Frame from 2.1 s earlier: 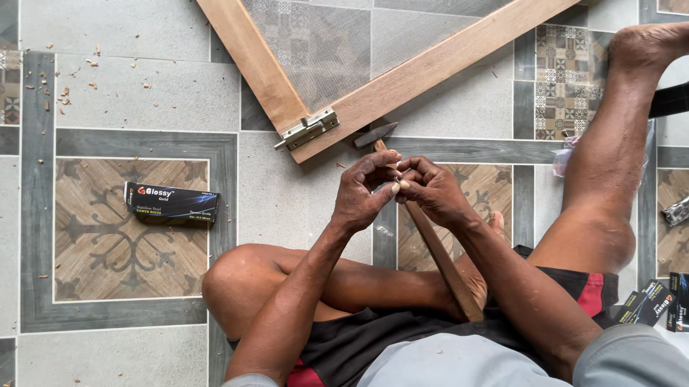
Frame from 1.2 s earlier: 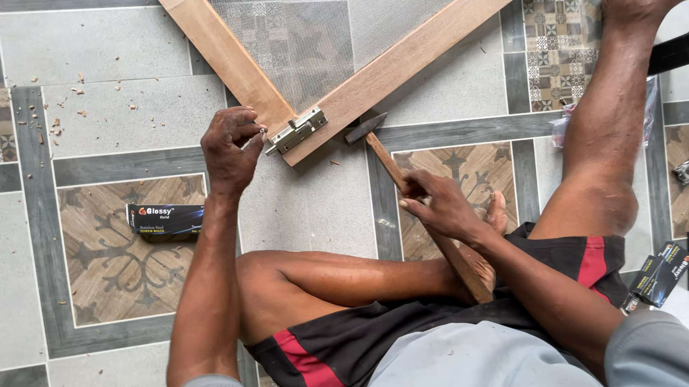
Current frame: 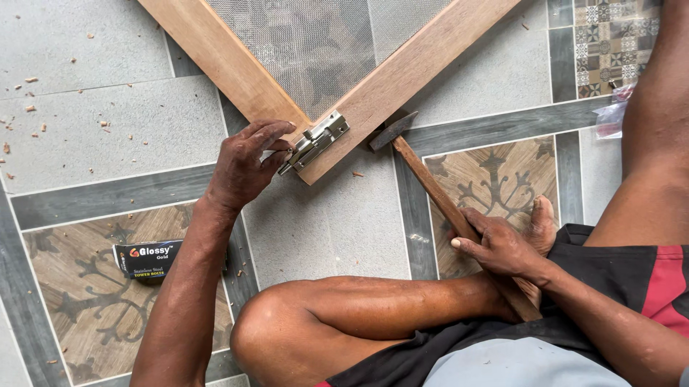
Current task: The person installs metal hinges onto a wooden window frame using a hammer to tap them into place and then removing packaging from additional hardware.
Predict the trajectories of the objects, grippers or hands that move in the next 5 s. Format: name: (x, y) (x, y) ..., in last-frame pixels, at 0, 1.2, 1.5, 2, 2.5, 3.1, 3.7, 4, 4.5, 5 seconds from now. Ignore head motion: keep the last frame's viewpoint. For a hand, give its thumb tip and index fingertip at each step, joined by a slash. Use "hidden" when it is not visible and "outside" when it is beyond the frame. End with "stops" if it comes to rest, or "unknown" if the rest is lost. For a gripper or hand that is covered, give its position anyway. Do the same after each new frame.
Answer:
wooden-handled hammer: (450, 213) (383, 192) (392, 179) (382, 196) (375, 200) (382, 198) (464, 164) (382, 189) (406, 173) (412, 171)
left hand: (287, 150)/(291, 127) (287, 151)/(273, 100) (290, 155)/(272, 103) (289, 163)/(277, 174) (281, 159)/(289, 175) (288, 164)/(290, 180) (287, 164)/(290, 179) (287, 162)/(291, 173) (283, 167)/(286, 182) (282, 163)/(285, 173)
right hand: (455, 242)/(457, 213) (422, 236)/(422, 212) (432, 242)/(436, 205) (420, 236)/(413, 200) (405, 232)/(389, 202) (417, 236)/(418, 211) (447, 237)/(461, 242) (420, 237)/(423, 212) (440, 239)/(459, 229) (433, 241)/(463, 237)

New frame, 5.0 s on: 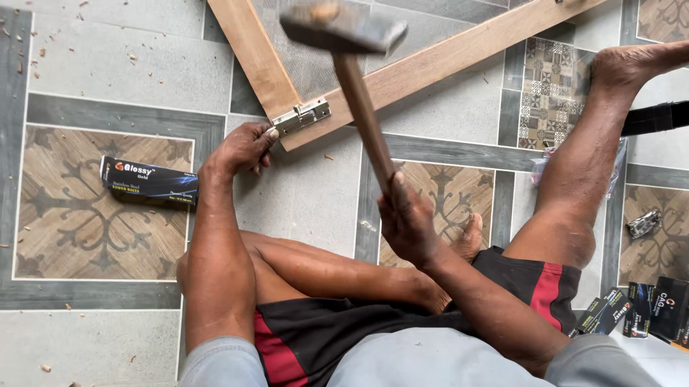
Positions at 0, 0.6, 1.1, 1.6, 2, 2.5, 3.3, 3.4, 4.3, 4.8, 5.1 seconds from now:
wooden-handled hammer: (370, 131) (346, 153) (346, 153) (413, 244) (418, 234) stops
steel tower bolt: (301, 117) (301, 117) (301, 117) (301, 120) (304, 110) (302, 108) (302, 109) (303, 110) (325, 106) stops
left hand: (274, 132)/(275, 144) (276, 139)/(274, 153) (275, 141)/(270, 156) (285, 138)/(272, 148) (283, 134)/(274, 140) (284, 132)/(274, 142) (279, 141)/(273, 150) (280, 141)/(273, 151) (255, 131)/(245, 132) (295, 106)/(293, 88) (296, 108)/(296, 91)
right hand: (382, 204)/(400, 185) (366, 201)/(363, 164) (374, 205)/(371, 168) (429, 265)/(420, 229) (327, 122)/(321, 92) (324, 120)/(321, 101) (324, 120)/(321, 103) (324, 121)/(321, 104) (508, 110)/(505, 98) (539, 134)/(537, 127) (539, 142)/(532, 140)

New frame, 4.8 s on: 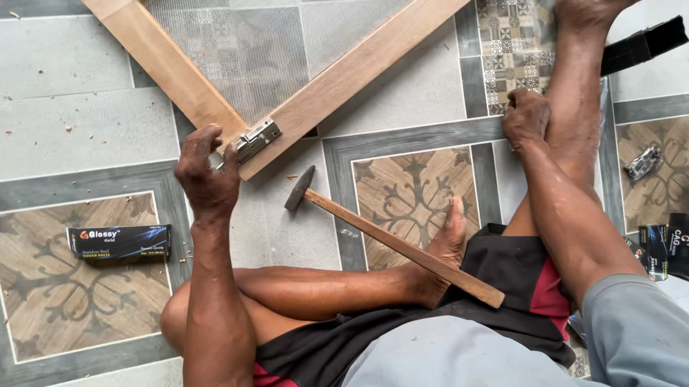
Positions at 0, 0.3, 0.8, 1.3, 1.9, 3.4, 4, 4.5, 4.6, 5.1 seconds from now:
wooden-handled hammer: (392, 241) (392, 241) (392, 241) (392, 241) (384, 237) (352, 164) (351, 158) (371, 164) (366, 168) (344, 168)
small metal screw: hidden hidden hidden (406, 188) (266, 131) (266, 128) (263, 129) (263, 124) (263, 124) hidden
left hand: (227, 147)/(217, 132) (226, 152)/(219, 137) (403, 175)/(404, 156) (405, 191)/(409, 172) (271, 139)/(269, 134) (269, 133)/(266, 142) (265, 132)/(260, 139) (246, 134)/(202, 109) (250, 133)/(207, 105) (252, 129)/(208, 104)
right hand: (512, 103)/(509, 96) (512, 114)/(505, 112) (421, 159)/(425, 149) (404, 183)/(409, 169) (401, 267)/(392, 229) (393, 211)/(383, 180) (392, 209)/(381, 176) (421, 212)/(417, 173) (409, 213)/(404, 176) (390, 207)/(384, 177)

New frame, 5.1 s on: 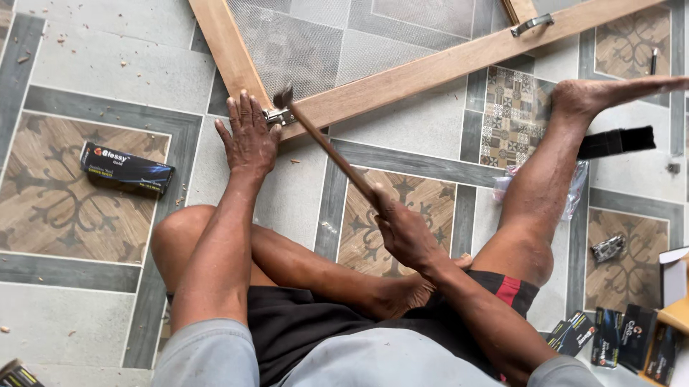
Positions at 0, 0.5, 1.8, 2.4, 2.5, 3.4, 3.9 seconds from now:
wooden-handled hammer: (347, 168) (359, 148) (359, 158) (380, 139) (364, 164) (401, 282) (401, 294)
left hand: (280, 125)/(252, 96) (279, 126)/(253, 97) (296, 143)/(252, 95) (294, 151)/(250, 96) (292, 153)/(249, 98) (237, 144)/(225, 125) (319, 169)/(305, 148)
right hand: (378, 217)/(379, 183) (387, 203)/(395, 194) (380, 200)/(389, 196) (390, 196)/(399, 193) (381, 196)/(392, 193) (427, 333)/(426, 320) (421, 320)/(426, 282)

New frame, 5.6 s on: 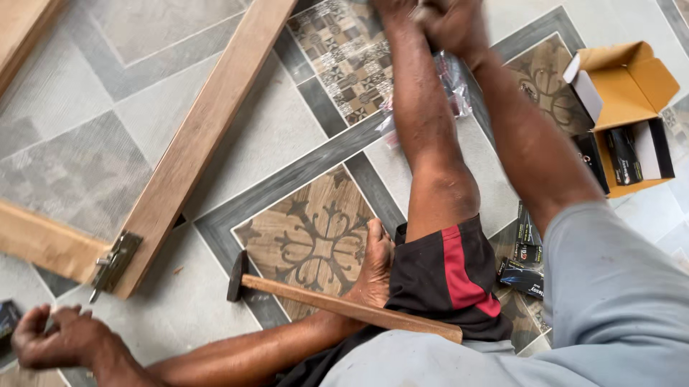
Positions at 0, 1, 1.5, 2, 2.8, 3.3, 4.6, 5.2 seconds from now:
wooden-handled hammer: (339, 306) (339, 306) (339, 306) (333, 296) (260, 302) (187, 305) (102, 336) (154, 331)
small metal screw: hidden hidden (284, 279) (87, 300) (83, 301) (80, 301) (61, 303) (63, 300)
left hand: (59, 316)/(39, 309) (284, 284)/(279, 266) (285, 284)/(276, 263) (108, 292)/(76, 302) (103, 292)/(64, 310) (104, 288)/(68, 309) (77, 283)/(54, 299) (80, 281)/(60, 289)
right hand: (403, 42)/(396, 36) (284, 268)/(289, 271) (287, 280)/(294, 281) (300, 304)/(301, 287) (309, 326)/(266, 285) (265, 298)/(230, 284) (240, 299)/(209, 301) (242, 295)/(213, 300)

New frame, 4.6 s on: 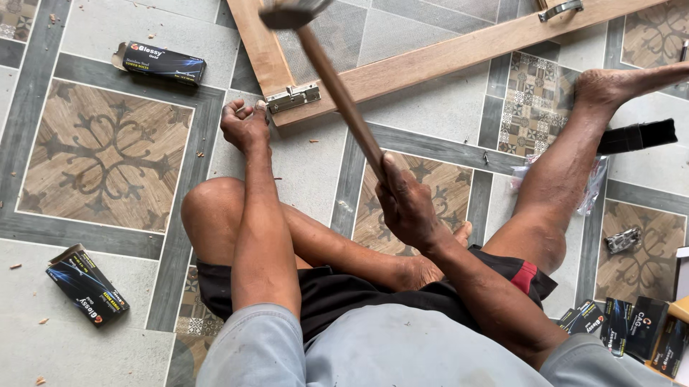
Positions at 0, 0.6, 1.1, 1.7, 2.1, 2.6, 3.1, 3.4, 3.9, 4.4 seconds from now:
wooden-handled hammer: (353, 116) (364, 145) (345, 165) (348, 158) (343, 166) (352, 188) (422, 242) (427, 252) (452, 259) (452, 259)
small metal screw: (486, 158) (486, 158) (486, 158) (486, 158) (486, 158) (486, 158) (486, 158) (486, 158) (486, 158) (447, 199)
left hand: (261, 106)/(243, 103) (263, 106)/(248, 101) (262, 103)/(247, 97) (262, 109)/(247, 102) (261, 110)/(248, 103) (252, 111)/(239, 104) (298, 97)/(295, 75) (295, 107)/(298, 85) (386, 171)/(395, 160) (436, 215)/(452, 201)
right hand: (377, 192)/(386, 165) (373, 193)/(368, 174) (373, 194)/(367, 174) (377, 202)/(374, 174) (367, 206)/(364, 178) (371, 220)/(366, 181) (411, 276)/(416, 239) (423, 262)/(423, 235) (490, 189)/(493, 188) (430, 210)/(432, 197)

